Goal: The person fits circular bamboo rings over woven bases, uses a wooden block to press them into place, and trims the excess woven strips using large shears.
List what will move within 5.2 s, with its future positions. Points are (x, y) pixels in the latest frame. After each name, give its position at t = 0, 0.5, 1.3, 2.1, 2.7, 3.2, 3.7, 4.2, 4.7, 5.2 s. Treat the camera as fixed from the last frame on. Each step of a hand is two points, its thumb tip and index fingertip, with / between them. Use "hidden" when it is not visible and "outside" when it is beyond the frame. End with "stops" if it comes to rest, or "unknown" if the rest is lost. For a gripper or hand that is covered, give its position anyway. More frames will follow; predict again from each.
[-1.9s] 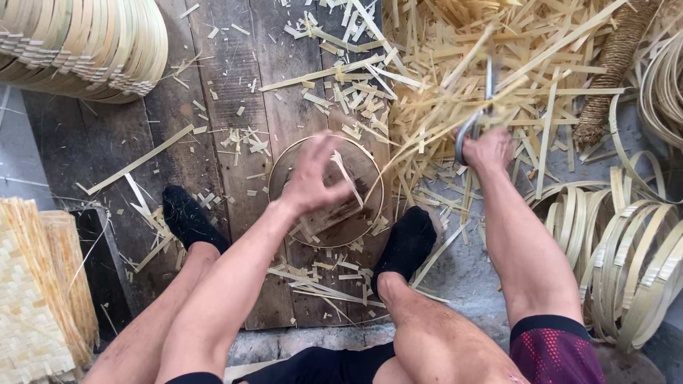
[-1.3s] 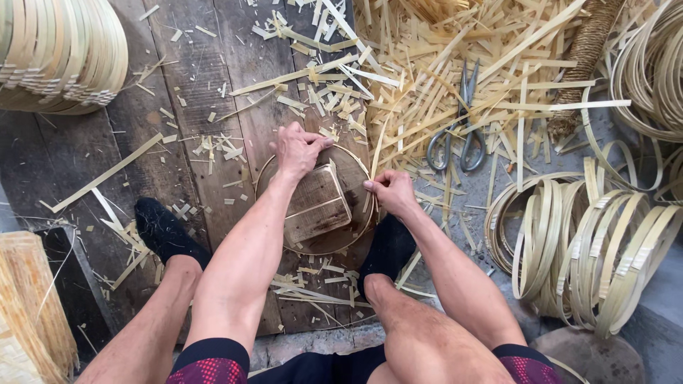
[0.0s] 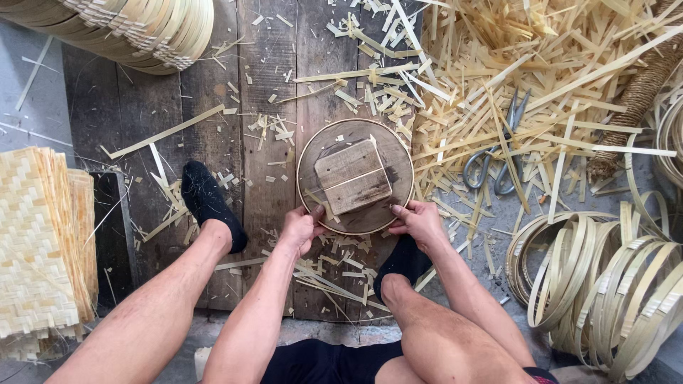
round wooden mold with block handle: (354, 177) (354, 178) (397, 163) (379, 158) (358, 147) stops
round woven bamboo tray: (354, 177) (354, 178) (387, 141) (268, 138) (348, 158) (373, 106) outside outside outside hidden
woven bamboo mat: (27, 243) (27, 243) (27, 243) (27, 243) (27, 243) (27, 243) (27, 243) (27, 243) outside outside
left hand: (321, 206)/(323, 206) (331, 218)/(324, 207) (368, 172)/(365, 136) (179, 101)/(198, 105) (306, 103)/(306, 99) (351, 170)/(358, 155) outside outside (85, 217)/(4, 202) outside
right hand: (393, 207)/(390, 210) (392, 205)/(390, 205) (382, 187)/(427, 143) (417, 168)/(387, 153) (412, 217)/(412, 208) (407, 209)/(406, 203) (406, 203)/(407, 198) (408, 201)/(409, 195) (409, 201)/(410, 195) (411, 196)/(412, 191)

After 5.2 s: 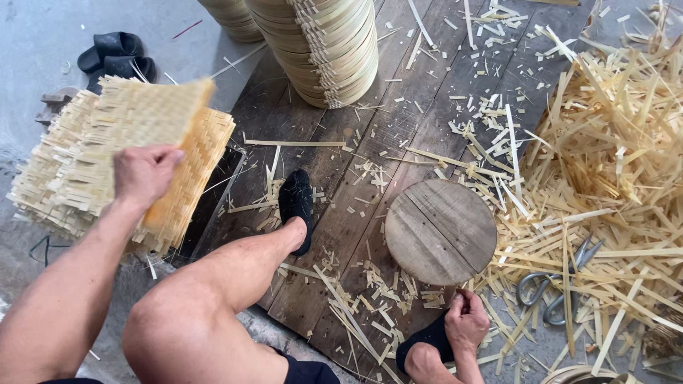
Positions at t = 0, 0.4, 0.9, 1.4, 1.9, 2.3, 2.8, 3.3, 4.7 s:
woven bamboo mat: (149, 144) (197, 139) (437, 233) (426, 219) (419, 208) (433, 224) stops
thin bamboo ring: hidden hidden hidden hidden hidden outside (586, 268) (468, 356) (452, 236)
left hand: (167, 147)/(171, 156) (241, 171)/(236, 178) (405, 274)/(410, 253) (377, 210)/(374, 207) (366, 202)/(358, 196) (378, 184)/(363, 164) (546, 274)/(565, 282) (462, 240)/(473, 251) (398, 162)/(407, 179)
right hand: (460, 294)/(461, 289) (464, 289)/(463, 285) (475, 270)/(478, 269) (467, 261)/(466, 262) (621, 371)/(645, 376) outside (580, 323)/(621, 316) (495, 277)/(498, 267) (574, 246)/(536, 235)

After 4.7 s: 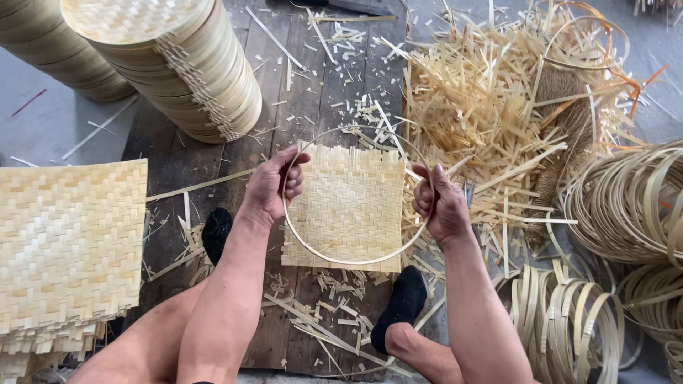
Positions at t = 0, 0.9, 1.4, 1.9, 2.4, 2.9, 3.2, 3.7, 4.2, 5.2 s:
woven bamboo mat: (345, 209) (345, 209) (345, 209) (345, 209) (345, 209) (345, 209) (345, 209) (345, 209) (345, 209) (340, 191)
thin bamboo ring: (357, 194) (353, 191) (349, 203) (355, 190) (338, 205) stops
left hand: (292, 147)/(305, 160) (286, 152)/(291, 169) (287, 152)/(301, 170) (288, 170)/(302, 175) (291, 205)/(288, 193) (291, 201)/(290, 191) (292, 201)/(289, 194) (293, 203)/(289, 198) (296, 194)/(289, 184) (342, 166)/(341, 168)
right hand: (439, 168)/(414, 172) (430, 167)/(413, 188) (421, 174)/(406, 192) (421, 180)/(412, 182) (385, 205)/(389, 197) (386, 205)/(390, 204) (386, 203)/(391, 200) (385, 205)/(390, 202) (332, 235)/(344, 200) (341, 187)/(346, 171)

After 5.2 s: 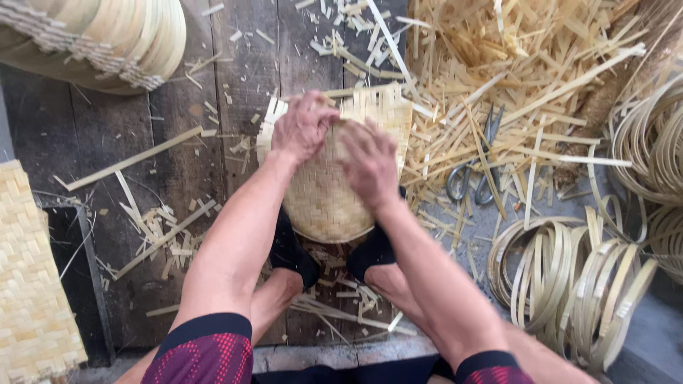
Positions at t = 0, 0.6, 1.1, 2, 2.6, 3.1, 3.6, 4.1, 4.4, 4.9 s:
large metal shears: (479, 160) (479, 160) (479, 160) (479, 160) (476, 192) (425, 225) (419, 197) (405, 181) (415, 181) (407, 172)
round wooden mold with block handle: hidden hidden hidden (315, 193) (335, 200) (334, 194) (347, 192) (348, 194) (349, 196) (350, 202)
woven bamboo mat: (333, 171) (332, 178) (332, 178) (308, 183) (325, 193) (328, 188) (338, 188) (338, 189) stops
thin bamboo ring: (331, 179) (334, 177) (334, 179) (315, 196) (335, 201) (334, 197) (347, 195) (348, 195) (349, 197) (350, 203)
left hand: (336, 118)/(335, 118) (332, 108)/(323, 126) (299, 117)/(289, 146) (288, 246)/(312, 238) (355, 234)/(345, 174) (369, 205)/(315, 162) (384, 200)/(330, 164) (381, 211)/(340, 161) (379, 220)/(349, 164) (369, 235)/(363, 173)
right hand: (335, 158)/(341, 134) (377, 126)/(378, 138) (383, 127)/(382, 139) (441, 190)/(465, 182) (460, 200)/(453, 196) (419, 241)/(434, 231) (424, 210)/(440, 202) (406, 191)/(433, 185) (424, 193)/(442, 183) (412, 183)/(437, 176)

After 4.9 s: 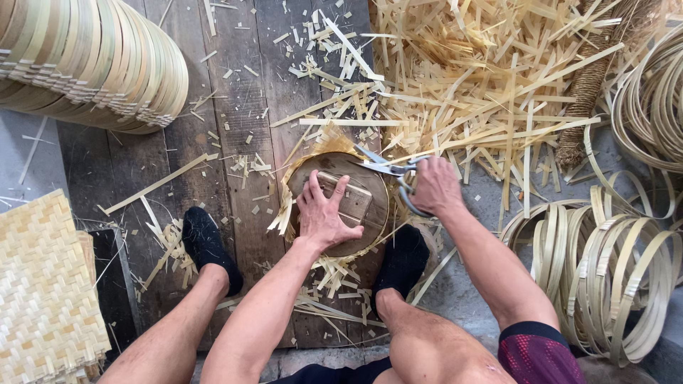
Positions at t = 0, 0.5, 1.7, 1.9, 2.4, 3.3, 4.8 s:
large metal shears: (395, 173) (385, 170) (401, 174) (383, 164) (390, 173) (387, 178) (405, 190)
round wooden mold with block handle: (337, 203) (336, 204) (333, 206) (332, 207) (331, 215) (323, 208) (323, 208)
woven bamboo mat: (335, 201) (335, 203) (332, 205) (331, 206) (330, 213) (322, 206) (323, 208)
thin bamboo ring: (337, 204) (336, 206) (333, 207) (332, 208) (331, 216) (323, 208) (323, 208)
left hand: (359, 233)/(346, 175) (355, 237)/(356, 186) (351, 239)/(323, 174) (348, 239)/(324, 172) (332, 252)/(340, 183) (350, 226)/(333, 171) (348, 241)/(341, 180)
right hand: (401, 183)/(425, 173) (396, 182)/(414, 168) (412, 177)/(424, 170) (399, 171)/(412, 166) (404, 174)/(407, 170) (400, 177)/(408, 174) (413, 196)/(418, 178)

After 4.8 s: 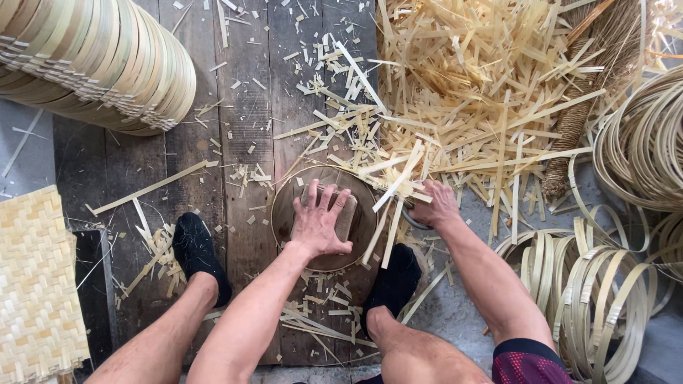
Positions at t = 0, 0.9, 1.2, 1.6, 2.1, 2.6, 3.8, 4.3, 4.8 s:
large metal shears: (406, 205) (446, 177) stops
round wooden mold with block handle: (324, 218) (331, 218) (339, 226) (337, 224) (332, 222) (337, 210) (356, 191) (358, 197) (377, 192)
woven bamboo mat: (324, 218) (331, 218) (339, 225) (336, 225) (332, 222) (337, 210) (345, 178) (246, 172) (313, 195)
thin bamboo ring: (324, 218) (331, 218) (339, 225) (336, 225) (332, 222) (337, 210) (343, 176) (246, 172) (313, 195)
left hand: (347, 252)/(344, 192) (326, 167)/(313, 158) (351, 174)/(344, 172) (349, 168)/(344, 168) (287, 208)/(281, 204) (305, 246)/(308, 243) (313, 203)/(316, 176) (162, 155)/(186, 159) (265, 152)/(269, 149)
right hand: (412, 211)/(417, 193) (441, 203)/(461, 191) (382, 211)/(385, 209) (383, 209)/(388, 207) (382, 224)/(381, 227) (378, 231)/(378, 239) (368, 202)/(376, 180) (399, 197)/(362, 189) (381, 231)/(382, 208)

